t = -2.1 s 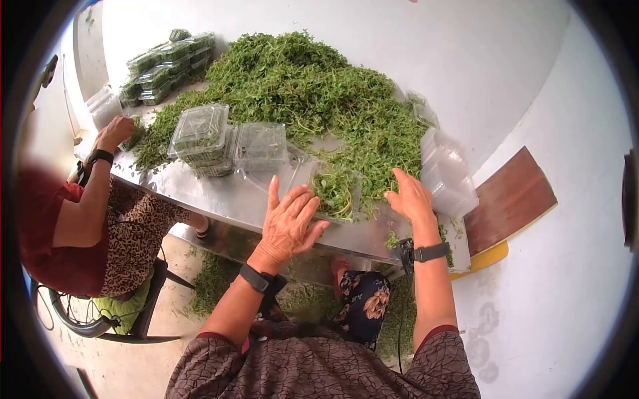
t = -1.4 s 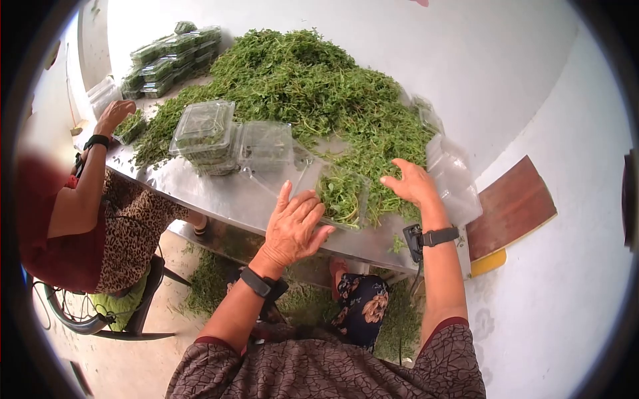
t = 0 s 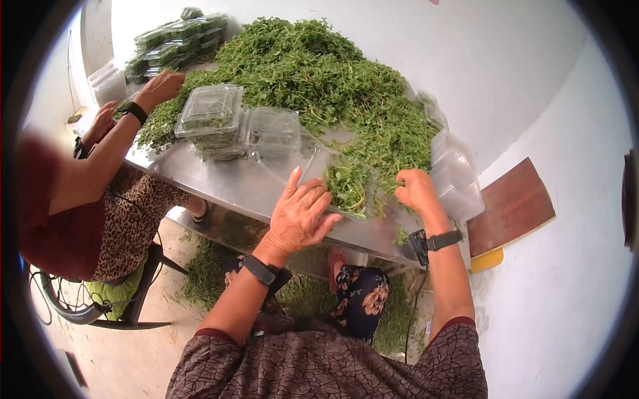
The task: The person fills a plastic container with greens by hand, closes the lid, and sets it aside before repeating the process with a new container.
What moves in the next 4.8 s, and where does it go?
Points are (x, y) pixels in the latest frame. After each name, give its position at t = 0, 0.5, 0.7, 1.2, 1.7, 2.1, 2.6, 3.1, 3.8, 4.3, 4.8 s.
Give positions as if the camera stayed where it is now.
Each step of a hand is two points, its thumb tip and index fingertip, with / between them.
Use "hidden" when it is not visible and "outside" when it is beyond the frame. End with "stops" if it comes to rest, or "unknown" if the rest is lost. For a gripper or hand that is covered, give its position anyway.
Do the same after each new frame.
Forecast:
handful of leafy greens: (393, 183) (368, 174) (358, 185) hidden hidden hidden hidden hidden hidden hidden hidden
handful of leafy greens: hidden hidden hidden hidden hidden hidden (396, 170) (412, 156) (362, 180) hidden hidden
right hand: (399, 191)/(398, 182) (386, 175)/(382, 155) (384, 174)/(385, 147) (384, 166)/(389, 141) (375, 162)/(372, 147) (405, 156)/(405, 152) (394, 182)/(396, 166) (412, 155)/(410, 150) (380, 185)/(380, 166) (342, 210)/(338, 204) (358, 201)/(354, 190)

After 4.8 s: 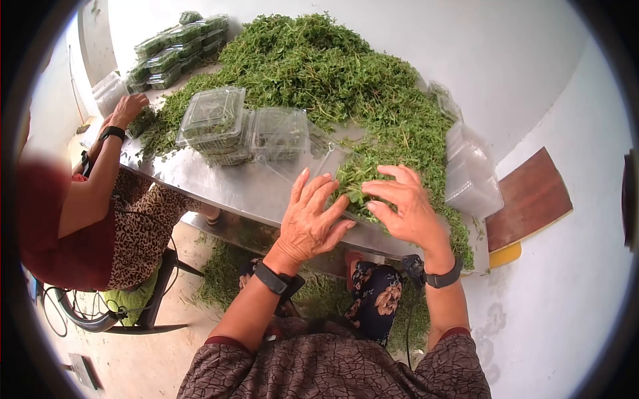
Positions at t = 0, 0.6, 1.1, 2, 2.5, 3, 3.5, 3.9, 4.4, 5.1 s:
clear plastic clamshell container: (354, 186) (361, 186) (361, 186) (360, 187) (364, 184) (372, 191) stops
handful of leafy greens: hidden hidden (400, 146) (377, 173) hidden hidden hidden hidden hidden hidden
left hand: (348, 223)/(345, 199) (348, 224)/(343, 199) (348, 224)/(342, 199) (347, 221)/(341, 191) (350, 223)/(345, 184) (345, 210)/(342, 175) (360, 205)/(353, 195) (358, 194)/(355, 184) (365, 201)/(360, 189) (361, 218)/(357, 191)
right hand: (371, 204)/(367, 192) (397, 149)/(397, 136) (404, 151)/(405, 139) (397, 162)/(394, 152) (396, 215)/(399, 200) (388, 230)/(391, 220) (388, 232)/(390, 224) (388, 232)/(390, 225) (388, 232)/(389, 223) (402, 216)/(408, 195)

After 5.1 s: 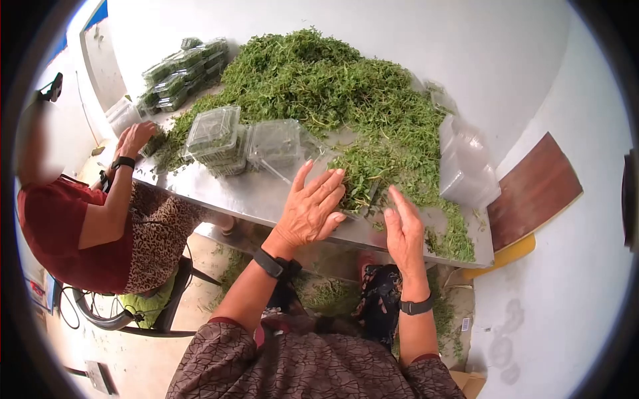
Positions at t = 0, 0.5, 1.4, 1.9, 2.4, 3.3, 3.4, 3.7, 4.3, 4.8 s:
clear plastic clamshell container: (354, 186) (335, 186) (347, 184) (345, 185) (343, 183) (349, 180) (348, 182) (346, 183) (355, 186) (354, 186)
left hand: (345, 212)/(342, 189) (308, 195)/(317, 165) (342, 208)/(343, 184) (342, 208)/(341, 184) (341, 207)/(342, 183) (333, 206)/(333, 177) (330, 203)/(334, 177) (328, 200)/(332, 176) (368, 202)/(371, 175) (361, 196)/(363, 180)
right hand: (388, 209)/(393, 189) (378, 182)/(378, 168) (379, 169)/(381, 155) (358, 173)/(359, 165) (368, 159)/(366, 146) (398, 162)/(391, 155) (399, 172)/(391, 164) (378, 186)/(379, 170) (384, 183)/(383, 178) (402, 180)/(400, 179)

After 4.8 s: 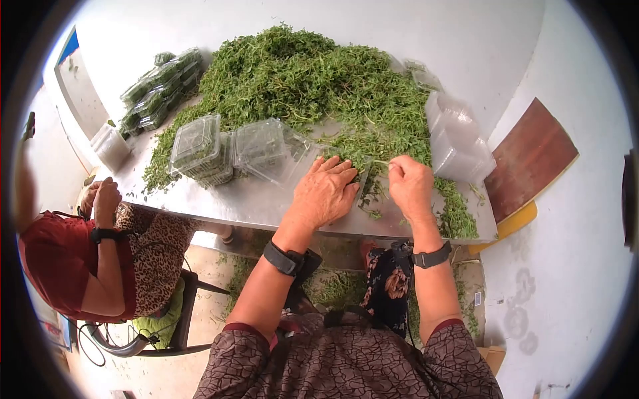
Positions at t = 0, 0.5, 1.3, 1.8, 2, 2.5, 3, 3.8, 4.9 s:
clear plastic clamshell container: (344, 177) (345, 177) (332, 175) (333, 172) (334, 170) (335, 172) (335, 172) (330, 178) (334, 170)
left hand: (353, 186)/(352, 169) (338, 181)/(335, 154) (320, 207)/(312, 176) (321, 210)/(313, 180) (320, 210)/(313, 179) (319, 210)/(311, 180) (320, 211)/(313, 181) (253, 210)/(251, 189) (311, 199)/(298, 177)
right hand: (392, 164)/(390, 163) (386, 199)/(391, 174) (352, 213)/(356, 186) (331, 214)/(337, 200) (330, 211)/(338, 199) (358, 185)/(364, 162) (342, 182)/(348, 176) (352, 179)/(357, 159) (371, 206)/(376, 184)

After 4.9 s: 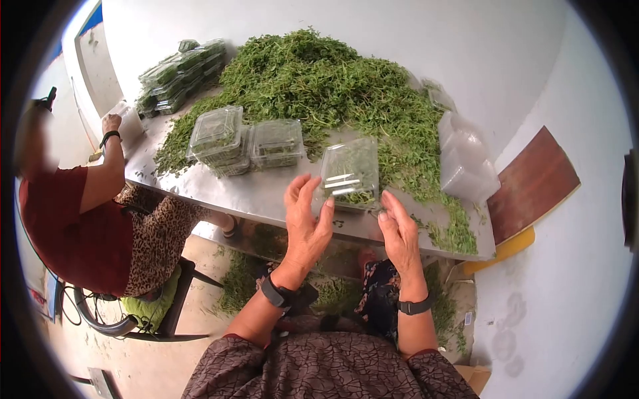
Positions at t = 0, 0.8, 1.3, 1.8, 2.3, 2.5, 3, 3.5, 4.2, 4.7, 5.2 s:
clear plastic clamshell container: (350, 175) (356, 179) (351, 193) (346, 198) (347, 198) (352, 196) (363, 191) (366, 195) (366, 199) (368, 199) (357, 201)
left hand: (325, 199)/(316, 176) (327, 173)/(316, 158) (319, 192)/(311, 180) (316, 207)/(308, 188) (316, 189)/(315, 167) (322, 184)/(323, 168) (323, 171)/(332, 161) (307, 166)/(313, 156) (341, 197)/(334, 180) (345, 204)/(336, 184) (332, 193)/(325, 175)
right hand: (382, 212)/(387, 192) (383, 195)/(387, 183) (389, 194)/(390, 181) (383, 208)/(386, 189) (382, 212)/(382, 196) (389, 207)/(389, 192) (406, 195)/(403, 182) (409, 196)/(404, 183) (412, 203)/(406, 189) (413, 204)/(409, 190) (397, 208)/(397, 194)

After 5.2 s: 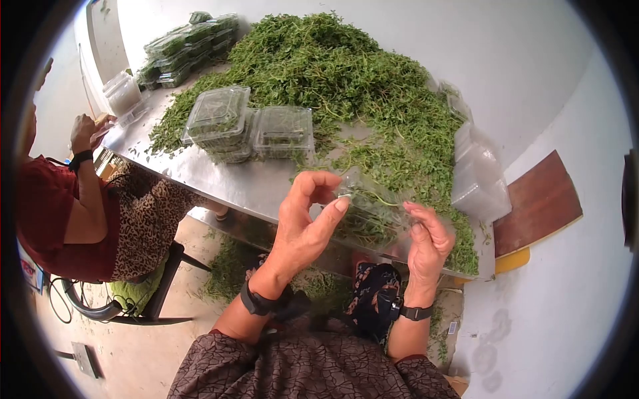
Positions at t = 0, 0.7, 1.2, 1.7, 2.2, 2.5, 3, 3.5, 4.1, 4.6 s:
clear plastic clamshell container: (369, 212) (359, 214) (359, 220) (366, 236) (353, 283) (353, 293) (354, 298) (349, 316) (345, 323) (351, 323)
left hand: (344, 202)/(339, 180) (327, 191)/(330, 183) (324, 203)/(327, 191) (326, 232)/(330, 214) (321, 278)/(321, 264) (320, 289)/(321, 278) (323, 288)/(324, 285) (324, 304)/(326, 297) (321, 320)/(326, 311) (334, 310)/(339, 302)
right hand: (410, 224)/(412, 209) (402, 218)/(405, 198) (399, 225)/(407, 207) (404, 241)/(411, 228) (398, 281)/(400, 271) (396, 293)/(398, 284) (398, 299)/(402, 292) (390, 313)/(392, 303) (383, 325)/(382, 314) (392, 319)/(390, 308)

